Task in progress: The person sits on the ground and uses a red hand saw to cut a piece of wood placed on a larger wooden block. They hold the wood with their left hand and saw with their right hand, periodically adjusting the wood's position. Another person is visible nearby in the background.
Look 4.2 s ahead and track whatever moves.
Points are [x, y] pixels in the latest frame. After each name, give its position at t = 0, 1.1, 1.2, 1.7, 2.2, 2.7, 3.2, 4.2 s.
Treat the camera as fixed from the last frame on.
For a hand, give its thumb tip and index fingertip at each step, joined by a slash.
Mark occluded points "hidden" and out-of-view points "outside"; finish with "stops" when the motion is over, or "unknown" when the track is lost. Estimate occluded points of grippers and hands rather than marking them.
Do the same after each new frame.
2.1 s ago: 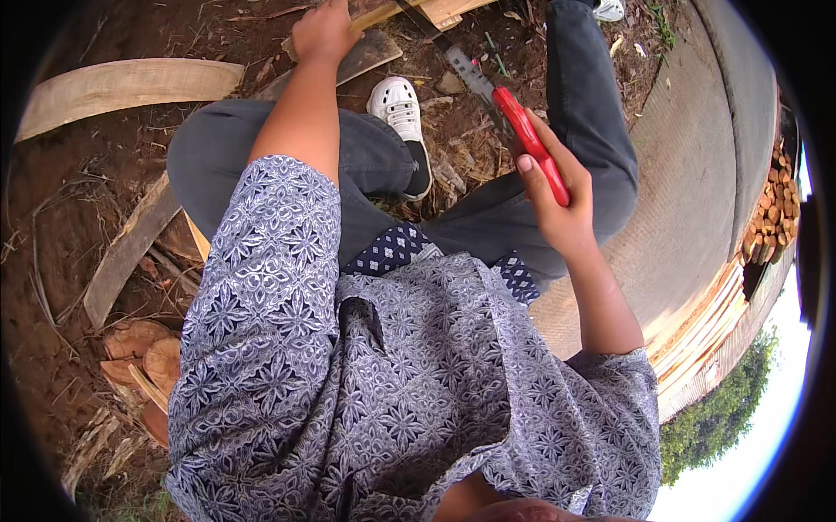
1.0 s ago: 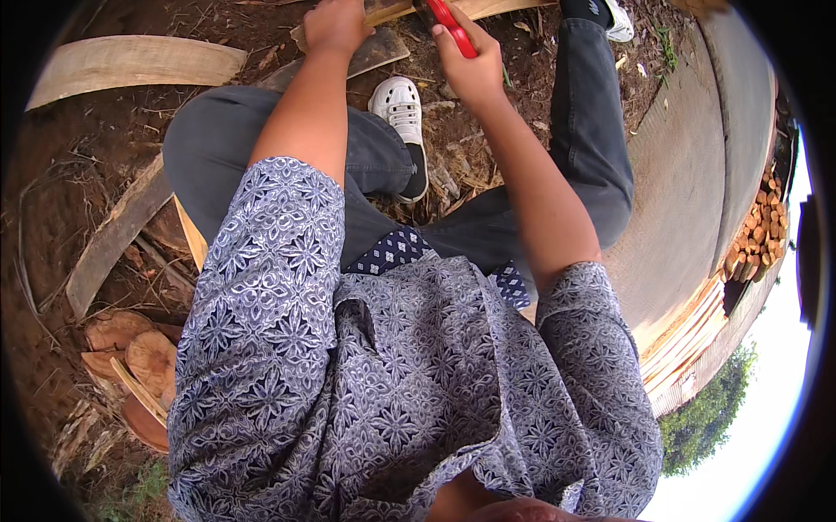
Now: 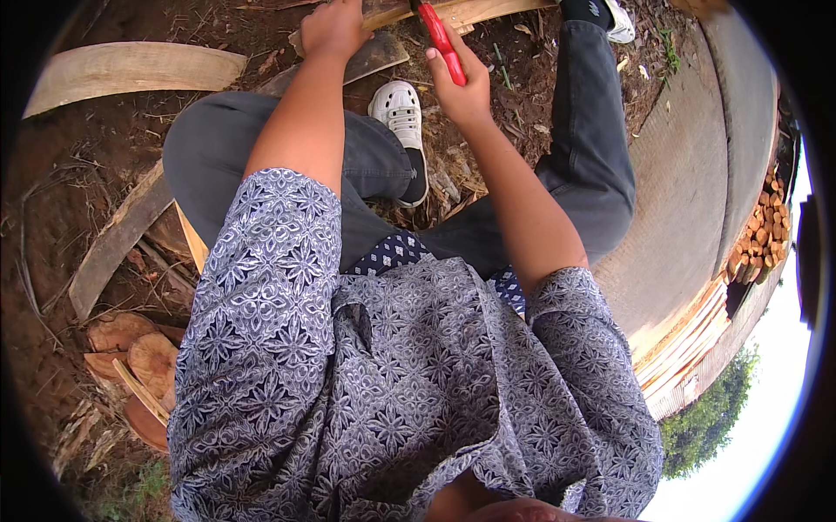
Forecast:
red-handled hand saw: [432, 26] [507, 108] [513, 97] [461, 57] [441, 24] [514, 95] [448, 32] [501, 109]
right hand: [428, 52]/[444, 23] [520, 162]/[531, 121] [530, 155]/[537, 114] [465, 101]/[477, 70] [434, 45]/[450, 17] [530, 156]/[539, 114] [449, 72]/[462, 42] [512, 167]/[522, 129]

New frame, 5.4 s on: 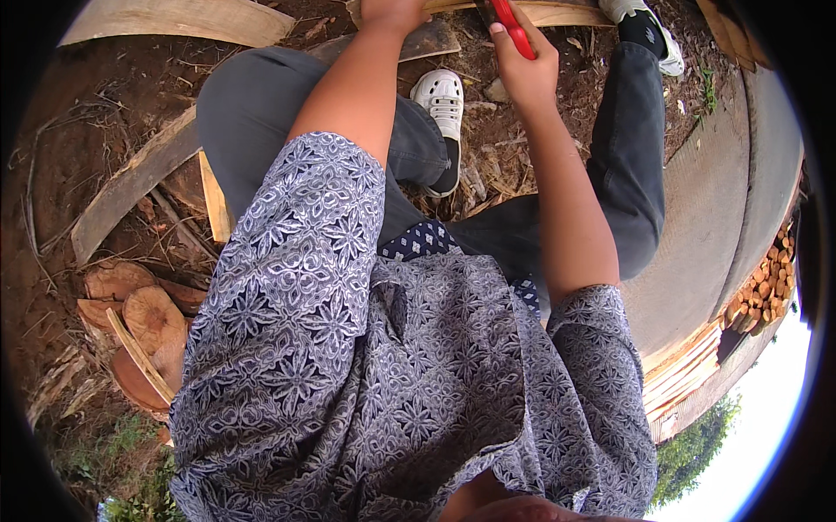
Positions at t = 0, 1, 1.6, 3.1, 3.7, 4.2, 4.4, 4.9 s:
red-handled hand saw: [506, 16] [485, 17] [448, 12] outside [513, 74] [449, 5] [467, 31] [465, 1]
long narrow wood strip: [451, 4] [421, 5] [421, 5] outside outside outside outside outside
short flat wood offcut: hidden outside [210, 180] [180, 203] stops
left hand: [425, 10]/outside outside [216, 156]/[186, 158] [387, 24]/[360, 0] [388, 17]/[366, 1] [390, 17]/[368, 5] [391, 14]/[370, 4] [399, 14]/[377, 1]
right hand: [493, 28]/[504, 8] [490, 62]/[495, 48] [452, 56]/[459, 39] [444, 29]/[457, 10] [529, 133]/[539, 92] [446, 33]/[461, 8] [464, 72]/[481, 42] [466, 23]/[479, 4]

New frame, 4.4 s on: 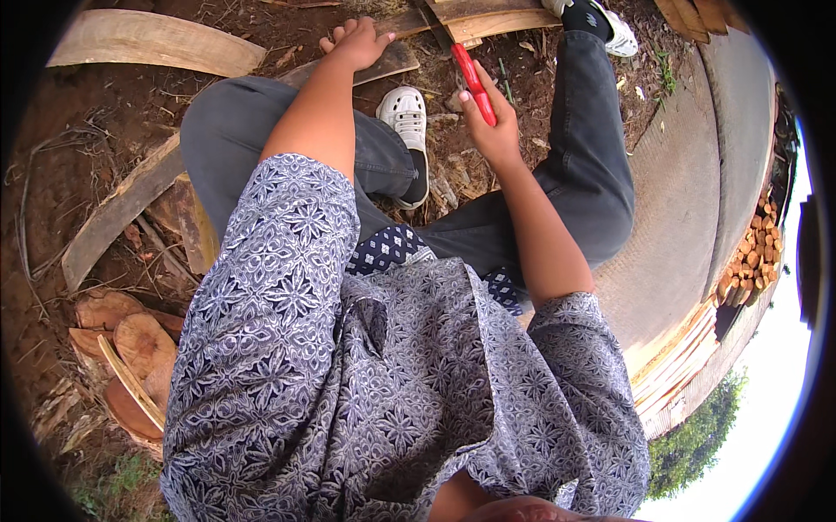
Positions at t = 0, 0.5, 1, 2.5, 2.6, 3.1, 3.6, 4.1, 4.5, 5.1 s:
red-handled hand saw: [461, 55] [458, 25] [473, 79] [452, 45] [455, 50] [525, 124] [452, 28] [454, 31] [457, 25] [463, 24]
long narrow wood strip: [425, 18] [431, 19] [424, 17] [417, 18] [420, 17] [420, 19] [414, 17] [454, 5] [458, 9] [436, 17]
left hand: [390, 37]/[370, 27] [397, 37]/[376, 24] [385, 35]/[362, 22] [386, 34]/[363, 21] [388, 34]/[365, 21] [392, 36]/[369, 21] [395, 36]/[369, 20] [397, 33]/[365, 19] [398, 34]/[371, 9] [401, 43]/[379, 27]
right hand: [459, 95]/[475, 65] [459, 47]/[472, 28] [479, 126]/[494, 94] [449, 83]/[463, 56] [450, 88]/[464, 61] [538, 177]/[548, 140] [454, 57]/[466, 36] [452, 73]/[466, 51] [454, 68]/[469, 47] [467, 59]/[474, 37]

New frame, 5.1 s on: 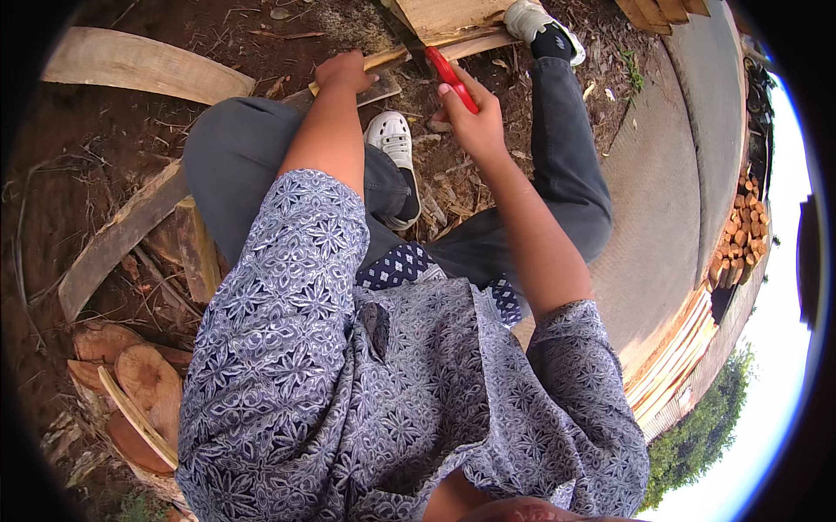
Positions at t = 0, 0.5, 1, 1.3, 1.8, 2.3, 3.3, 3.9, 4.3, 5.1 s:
red-handled hand saw: [434, 55] [440, 71] [482, 105] [435, 50] [477, 117] [433, 68] [434, 84] [437, 73] [442, 66] [469, 106]
left hand: [376, 79]/[354, 64] [374, 79]/[355, 70] [373, 80]/[356, 72] [374, 79]/[358, 69] [369, 81]/[353, 71] [369, 78]/[353, 64] [371, 75]/[355, 64] [372, 68]/[351, 47] stops
right hand: [440, 87]/[445, 66] [446, 108]/[456, 80] [500, 149]/[507, 115] [439, 79]/[449, 54] [488, 162]/[497, 128] [438, 107]/[449, 80] [434, 123]/[448, 94] [437, 118]/[450, 91] [442, 109]/[456, 83] [478, 152]/[491, 118]

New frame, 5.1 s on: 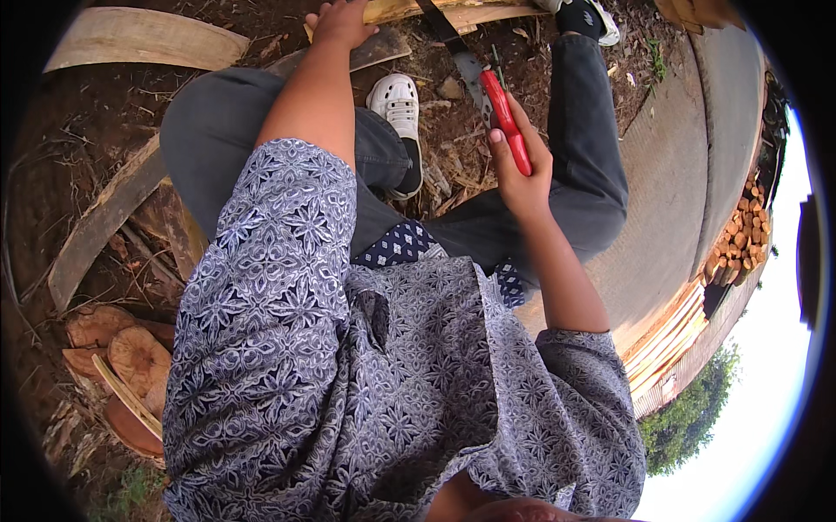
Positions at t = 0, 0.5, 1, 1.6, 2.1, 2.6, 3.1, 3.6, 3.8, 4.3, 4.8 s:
red-handled hand saw: [487, 78] [483, 48] [497, 92] [454, 40] [468, 33] [498, 74] [461, 32] [461, 18] [460, 24] [454, 17] [512, 75]
long narrow wood strip: [405, 7] [401, 11] [395, 16] [380, 19] [385, 19] [380, 22] [400, 9] [404, 8] [407, 5] [403, 8] [393, 11]
right hand: [493, 129]/[509, 94] [492, 90]/[506, 61] [503, 143]/[518, 109] [448, 62]/[462, 35] [459, 42]/[470, 18] [509, 117]/[520, 79] [460, 70]/[475, 40] [445, 19]/outside [455, 51]/[465, 27] [437, 20]/outside [515, 116]/[526, 76]

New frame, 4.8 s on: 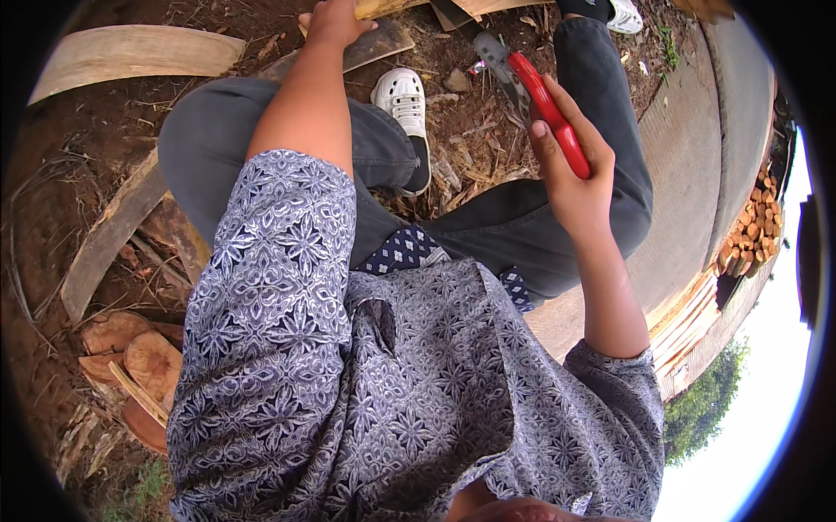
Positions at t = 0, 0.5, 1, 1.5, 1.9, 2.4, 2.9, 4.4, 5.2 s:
red-handled hand saw: [521, 70] [482, 31] [453, 12] [478, 28] [453, 5] outside [508, 5] outside [718, 164]
long narrow wood strip: [392, 5] [393, 3] outside [387, 4] outside outside outside stops
short yellowish wood piece: hidden hidden hidden hidden hidden hidden [399, 2] [401, 39] outside
left hand: [373, 24]/[360, 2] [377, 24]/[366, 1] [379, 22]/[367, 0] [378, 25]/[366, 2] [379, 29]/[362, 7] [377, 15]/outside [383, 25]/[366, 1] [401, 47]/[402, 20] outside
right hand: [525, 115]/[536, 72] [491, 70]/[502, 37] [446, 17]/outside [481, 58]/[494, 26] [449, 18]/outside [452, 32]/[469, 0] [502, 29]/[515, 4] outside [739, 241]/[742, 184]

